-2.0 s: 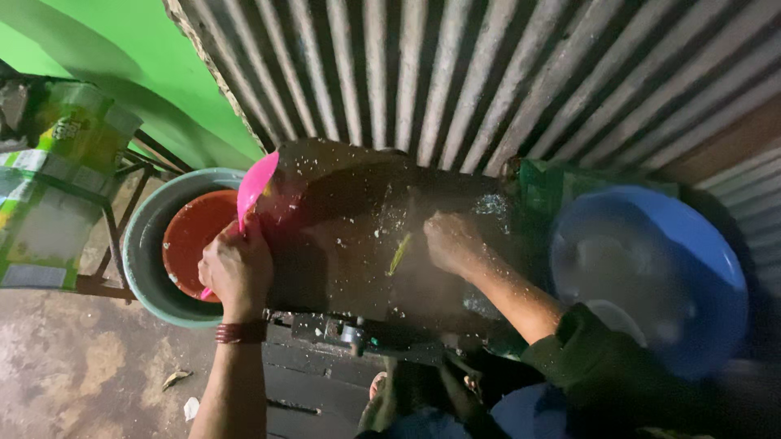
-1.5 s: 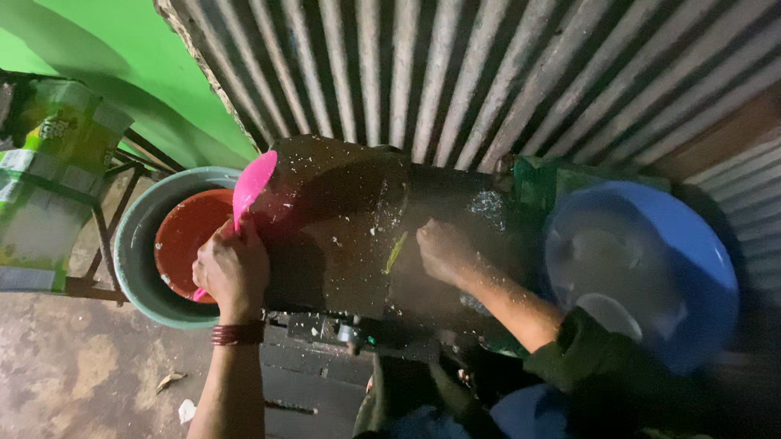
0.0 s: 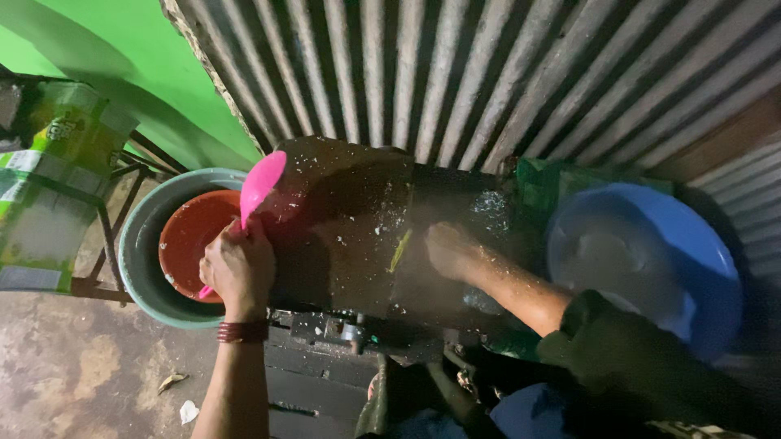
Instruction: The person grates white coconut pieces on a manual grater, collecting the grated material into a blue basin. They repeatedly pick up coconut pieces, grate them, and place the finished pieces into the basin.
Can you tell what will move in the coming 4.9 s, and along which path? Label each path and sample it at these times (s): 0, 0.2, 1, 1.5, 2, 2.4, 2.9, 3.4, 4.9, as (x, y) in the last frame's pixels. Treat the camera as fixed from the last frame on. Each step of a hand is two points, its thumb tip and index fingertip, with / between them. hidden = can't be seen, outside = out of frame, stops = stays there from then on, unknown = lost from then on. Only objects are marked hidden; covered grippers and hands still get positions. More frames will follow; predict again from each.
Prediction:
pink plastic ladle: (254, 194) (253, 191) (257, 192) (251, 193) (252, 195) (219, 204) (208, 203) (237, 185) (246, 190)
white coconut piece: hidden hidden hidden hidden hidden (621, 268) (607, 263) (564, 222) hidden
left hand: (252, 216)/(248, 230) (253, 212)/(250, 224) (255, 215)/(252, 227) (250, 215)/(247, 227) (250, 219)/(241, 228) (218, 240)/(213, 252) (213, 235)/(206, 248) (237, 207)/(227, 220) (244, 209)/(242, 225)
right hand: (438, 248)/(439, 253) (434, 242)/(436, 245) (436, 248)/(437, 254) (431, 254)/(432, 253) (424, 258)/(425, 256) (462, 249)/(454, 242) (583, 277)/(577, 262) (612, 230)/(587, 197) (436, 246)/(433, 211)

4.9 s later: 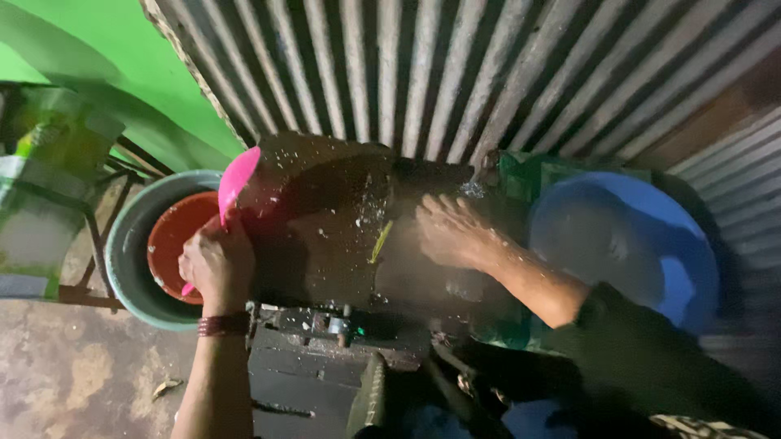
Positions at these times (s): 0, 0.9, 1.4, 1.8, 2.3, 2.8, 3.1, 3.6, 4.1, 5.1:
right hand: (423, 238)/(420, 204) (433, 255)/(430, 217) (430, 255)/(415, 212) (425, 244)/(417, 223) (437, 249)/(421, 217) (436, 240)/(420, 201) (436, 240)/(435, 213) (440, 240)/(430, 216) (424, 241)/(416, 231) (431, 253)/(433, 245)

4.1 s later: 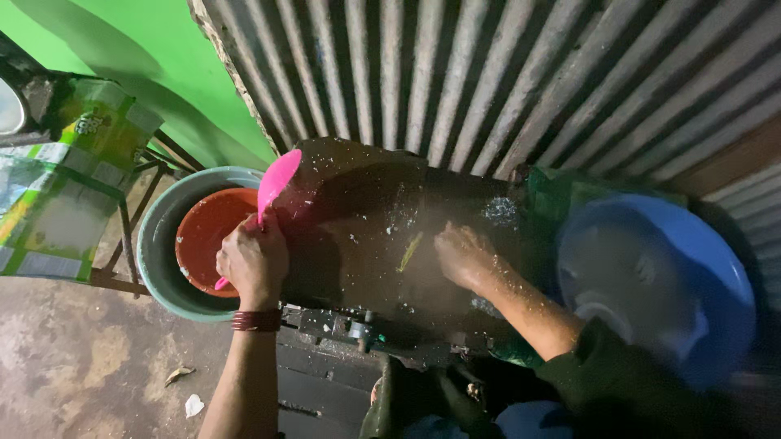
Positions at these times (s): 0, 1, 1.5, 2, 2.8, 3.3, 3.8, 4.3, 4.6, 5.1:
right hand: (447, 252)/(439, 241) (453, 265)/(455, 257) (446, 260)/(446, 260) (439, 267)/(439, 266) (449, 234)/(453, 216) (455, 260)/(455, 263) (445, 254)/(444, 255) (452, 254)/(449, 256) (451, 258)/(450, 259) (443, 253)/(440, 253)

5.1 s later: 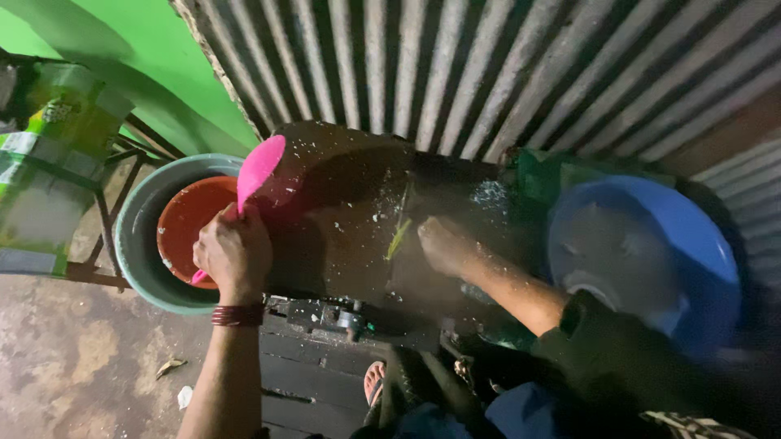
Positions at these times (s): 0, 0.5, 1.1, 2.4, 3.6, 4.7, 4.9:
pink plastic ladle: (254, 176) (254, 175) (259, 178) (236, 173) (255, 176) stops
left hand: (250, 202)/(244, 217) (251, 203)/(246, 218) (255, 204)/(249, 220) (232, 193)/(232, 205) (250, 201)/(248, 211) stops
right hand: (432, 236)/(429, 237) (436, 247)/(434, 246) (438, 246)/(440, 258) (572, 218)/(569, 213) (443, 239)/(435, 207) (439, 234)/(439, 211) (428, 221)/(425, 212)

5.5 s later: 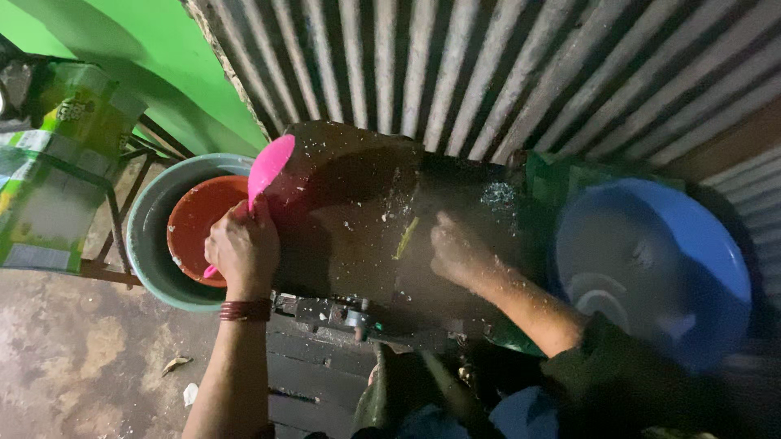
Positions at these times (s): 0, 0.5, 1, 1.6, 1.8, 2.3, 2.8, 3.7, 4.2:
white coconut piece: hidden hidden (459, 244) (455, 263) (454, 269) hidden hidden hidden hidden
right hand: (440, 259)/(443, 245) (444, 287)/(440, 257) (459, 264)/(463, 241) (441, 265)/(453, 264) (443, 280)/(450, 276) (445, 275)/(453, 266) (449, 257)/(452, 273) (442, 262)/(443, 268) (447, 225)/(447, 226)

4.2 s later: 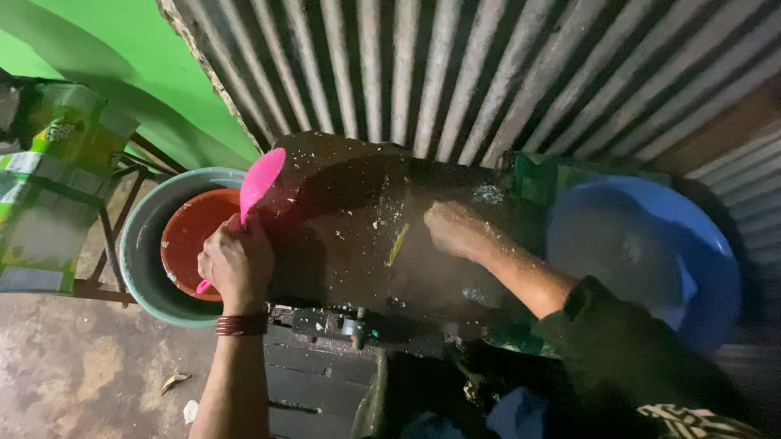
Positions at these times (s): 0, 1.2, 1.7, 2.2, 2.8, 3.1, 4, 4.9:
pink plastic ladle: (255, 187) (252, 184) (254, 185) (254, 183) (257, 185) (230, 197) (247, 179) (250, 184)
white coconut piece: (593, 301) (593, 301) (593, 301) (593, 301) (593, 301) (593, 301) (660, 239) hidden
left hand: (251, 212)/(249, 224) (249, 209)/(247, 222) (249, 210)/(247, 224) (250, 206)/(249, 220) (254, 211)/(249, 222) (206, 229)/(199, 235) (249, 201)/(247, 214) (248, 207)/(246, 222)
right hand: (439, 227)/(439, 228) (441, 265)/(443, 266) (431, 266)/(435, 266) (431, 260)/(432, 260) (421, 264)/(428, 270) (443, 255)/(432, 253) (651, 245)/(667, 228) (455, 270)/(454, 260)

